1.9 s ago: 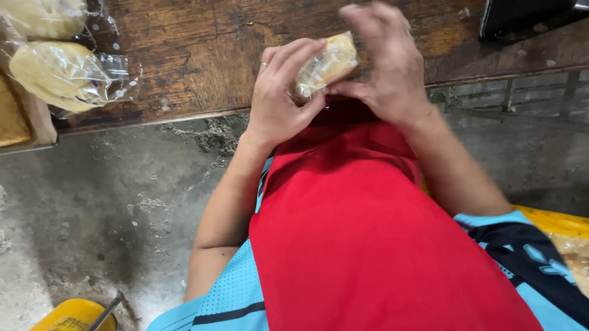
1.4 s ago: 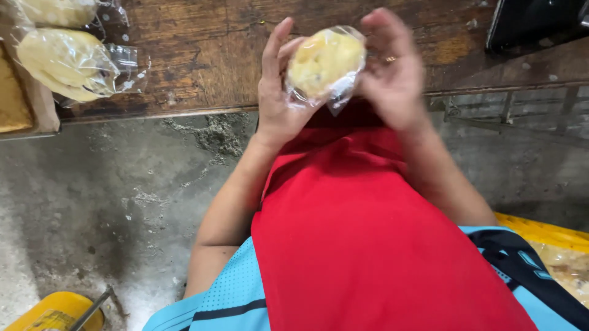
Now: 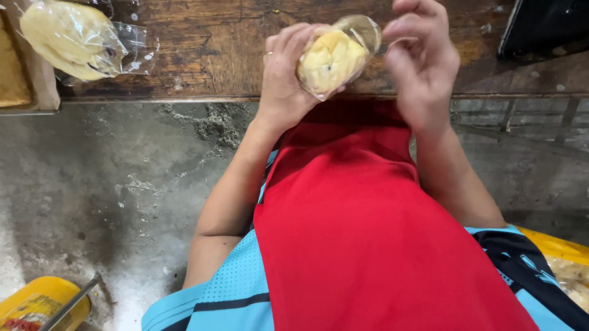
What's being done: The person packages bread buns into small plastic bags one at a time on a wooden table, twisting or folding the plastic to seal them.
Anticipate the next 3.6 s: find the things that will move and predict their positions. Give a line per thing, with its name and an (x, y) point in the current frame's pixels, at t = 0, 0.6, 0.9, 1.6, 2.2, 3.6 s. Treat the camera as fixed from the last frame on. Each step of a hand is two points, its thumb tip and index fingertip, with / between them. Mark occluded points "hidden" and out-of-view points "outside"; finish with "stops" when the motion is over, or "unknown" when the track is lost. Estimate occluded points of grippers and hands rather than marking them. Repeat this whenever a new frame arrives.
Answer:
pale bun in clear plastic bag: (331, 61) (317, 58) (319, 57) (319, 66) (322, 69) (332, 55)
left hand: (343, 84)/(319, 29) (298, 76)/(288, 69) (315, 72)/(314, 57) (315, 69)/(306, 33) (312, 97)/(317, 81) (332, 89)/(338, 72)
right hand: (392, 49)/(391, 34) (339, 60)/(350, 58) (339, 61)/(336, 54) (332, 67)/(331, 44) (513, 12)/(522, 2) (353, 59)/(361, 73)

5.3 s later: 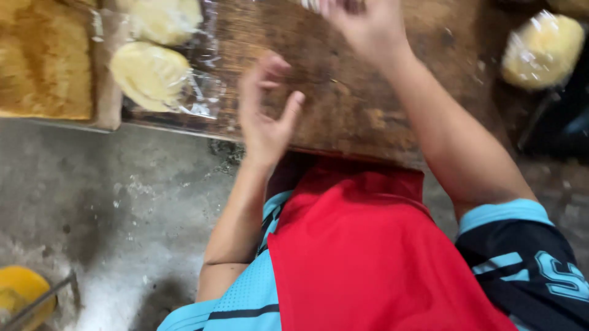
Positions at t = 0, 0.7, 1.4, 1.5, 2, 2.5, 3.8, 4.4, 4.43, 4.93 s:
purple-spotted bun in clear plastic bag: hidden (398, 118) (389, 115) (385, 113) (387, 122) (384, 128) (377, 119) (400, 123) stops
left hand: (303, 98)/(279, 66) (377, 165)/(388, 118) (399, 172)/(419, 152) (397, 172)/(415, 138) (390, 171)/(412, 139) (369, 141)/(366, 140) (361, 138)/(359, 121) (385, 145)/(389, 123) (385, 146)/(389, 124) (380, 146)/(383, 133)

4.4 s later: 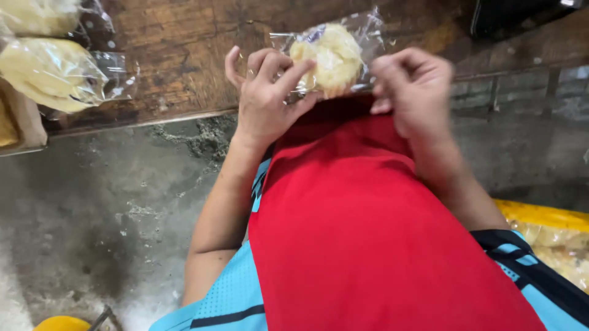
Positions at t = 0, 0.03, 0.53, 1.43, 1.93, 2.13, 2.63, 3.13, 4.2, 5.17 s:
purple-spotted bun in clear plastic bag: (327, 59) (327, 60) (327, 61) (306, 55) (313, 51) (311, 52) (309, 54) (312, 57) (315, 65) (321, 63)
left hand: (321, 91)/(314, 64) (321, 91)/(314, 65) (316, 93)/(312, 77) (315, 81)/(285, 31) (305, 92)/(277, 40) (280, 75)/(267, 53) (308, 75)/(295, 62) (311, 73)/(314, 58) (306, 63)/(314, 47) (317, 90)/(323, 79)
right hand: (387, 59)/(384, 67) (374, 60)/(373, 71) (340, 77)/(366, 71) (346, 51)/(339, 28) (365, 28)/(365, 19) (348, 39)/(349, 33) (329, 61)/(333, 53) (346, 71)/(327, 61) (328, 63)/(326, 59) outside

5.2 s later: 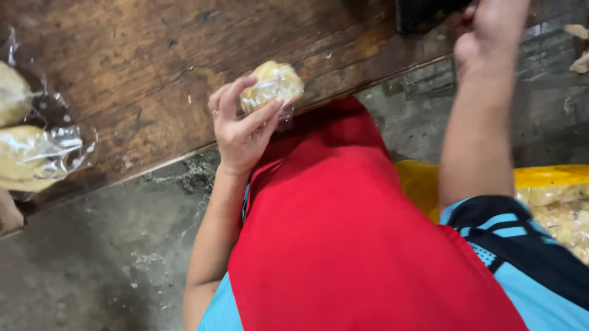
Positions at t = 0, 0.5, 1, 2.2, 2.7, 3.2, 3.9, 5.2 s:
purple-spotted bun in clear plastic bag: (273, 87) (275, 83) (275, 81) (266, 89) (257, 96) (260, 98) (248, 92) (246, 96)
left hand: (277, 112)/(278, 102) (281, 107)/(281, 95) (284, 109)/(285, 97) (284, 117)/(201, 64) (277, 114)/(206, 64) (277, 114)/(221, 65) (247, 127)/(196, 89) (257, 108)/(241, 98)
right hand: outside (432, 49)/(426, 52) (291, 87)/(299, 100) (281, 100)/(272, 64) (287, 69)/(281, 58) (293, 62)/(300, 55) (283, 72)/(279, 61) (261, 101)/(257, 93)

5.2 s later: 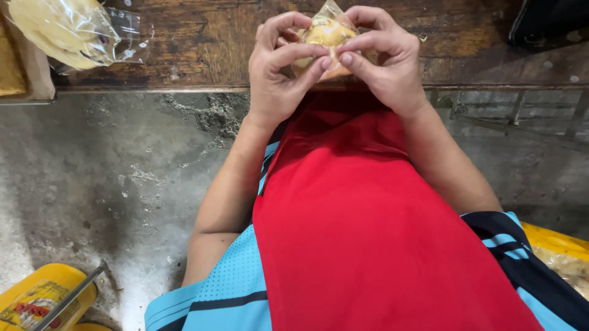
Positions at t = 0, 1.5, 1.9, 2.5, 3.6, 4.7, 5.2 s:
purple-spotted bun in clear plastic bag: (329, 48) (331, 40) (364, 33) (336, 37) (340, 44) (358, 48) hidden
left hand: (332, 66)/(326, 46) (328, 72)/(328, 48) (355, 64)/(355, 40) (339, 67)/(335, 43) (344, 72)/(347, 33) (363, 75)/(348, 23) (309, 69)/(307, 73)
right hand: (339, 60)/(342, 49) (463, 29)/(458, 29) outside (491, 77)/(487, 81) (359, 52)/(370, 56) (361, 83)/(372, 8) outside

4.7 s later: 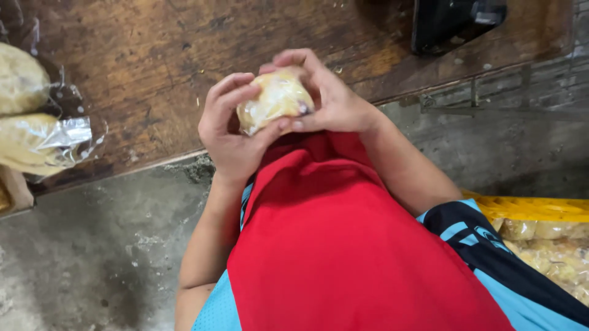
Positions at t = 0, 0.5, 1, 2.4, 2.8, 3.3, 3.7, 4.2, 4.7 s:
flat round bun in clear plastic bag: (29, 143) (29, 143) (29, 143) (239, 105) (238, 100) (263, 91) (264, 98) (244, 111) (251, 113)
left hand: (290, 118)/(257, 85) (245, 124)/(245, 128) (92, 167)/(63, 162) (257, 128)/(225, 103) (277, 134)/(269, 114) (299, 121)/(294, 86) (309, 114)/(301, 82) (255, 87)/(234, 75) (247, 82)/(243, 79)
right hand: (288, 126)/(277, 64) outside (264, 50)/(242, 10) (286, 74)/(283, 74) (290, 61)/(300, 60) unknown

